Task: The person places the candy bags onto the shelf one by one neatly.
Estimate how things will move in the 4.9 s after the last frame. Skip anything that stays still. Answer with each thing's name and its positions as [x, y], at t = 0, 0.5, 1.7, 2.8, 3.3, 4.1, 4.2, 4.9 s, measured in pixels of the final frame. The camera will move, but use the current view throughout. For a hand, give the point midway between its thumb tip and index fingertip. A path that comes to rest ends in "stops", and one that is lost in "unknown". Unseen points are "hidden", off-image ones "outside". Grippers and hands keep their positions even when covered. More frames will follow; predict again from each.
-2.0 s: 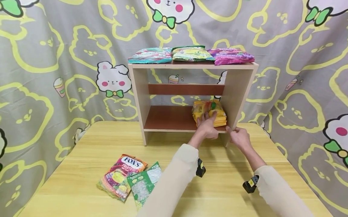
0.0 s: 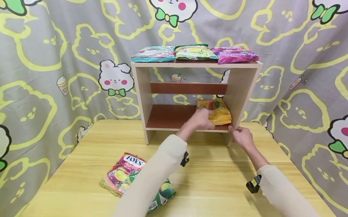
red and orange Fox's candy bag: [123, 172] [123, 172] [123, 172] [123, 172] [125, 175] [129, 158] stops
left hand: [214, 119] [195, 118] [148, 132] [127, 160] [127, 162] [127, 149] [127, 149] [122, 155]

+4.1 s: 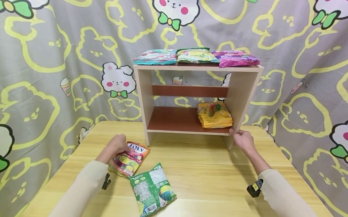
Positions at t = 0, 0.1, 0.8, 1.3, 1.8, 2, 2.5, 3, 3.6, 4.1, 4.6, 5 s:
red and orange Fox's candy bag: [129, 159] [129, 159] [129, 159] [129, 159] [128, 158] [128, 157] [129, 157] [129, 155] [131, 153] [137, 152] [149, 145] [160, 134]
left hand: [128, 150] [128, 150] [123, 156] [123, 155] [124, 154] [125, 153] [128, 149] [130, 148] [132, 145] [138, 145] [150, 138] [160, 129]

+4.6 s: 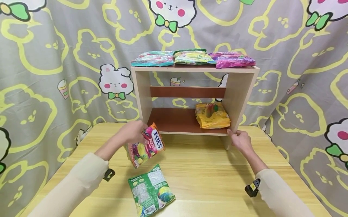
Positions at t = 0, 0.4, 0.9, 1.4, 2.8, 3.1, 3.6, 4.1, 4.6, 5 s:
red and orange Fox's candy bag: [145, 145] [155, 135] [164, 124] [164, 120] [171, 120] stops
left hand: [148, 139] [158, 130] [163, 118] [162, 114] [168, 121] [167, 120] [167, 124] [169, 124] [183, 129] [184, 131]

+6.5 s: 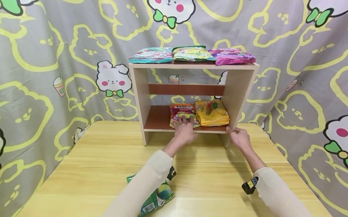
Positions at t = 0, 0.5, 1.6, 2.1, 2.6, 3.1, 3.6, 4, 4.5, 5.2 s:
green Fox's candy bag: [157, 197] [157, 197] [157, 197] [157, 197] [157, 197] [157, 197] [147, 188] [151, 184] [156, 173] [159, 166]
left hand: [196, 125] [195, 125] [188, 124] [179, 123] [172, 150] [167, 174] [165, 179] [164, 173] [165, 167] [166, 158]

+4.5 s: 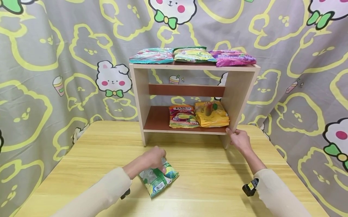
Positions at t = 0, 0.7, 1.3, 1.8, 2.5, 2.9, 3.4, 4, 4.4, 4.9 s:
green Fox's candy bag: [157, 175] [159, 168] [160, 168] [158, 166] [162, 163] [165, 158] [170, 163] [167, 162] [164, 166] [164, 166]
left hand: [165, 168] [166, 159] [165, 169] [167, 173] [166, 164] [164, 153] [166, 153] [163, 151] [156, 157] [155, 158]

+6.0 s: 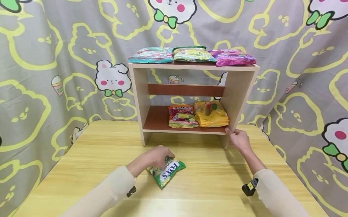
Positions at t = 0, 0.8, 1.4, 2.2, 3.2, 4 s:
left hand: [168, 165] [166, 164] [166, 164] [159, 164] [163, 161] [167, 159]

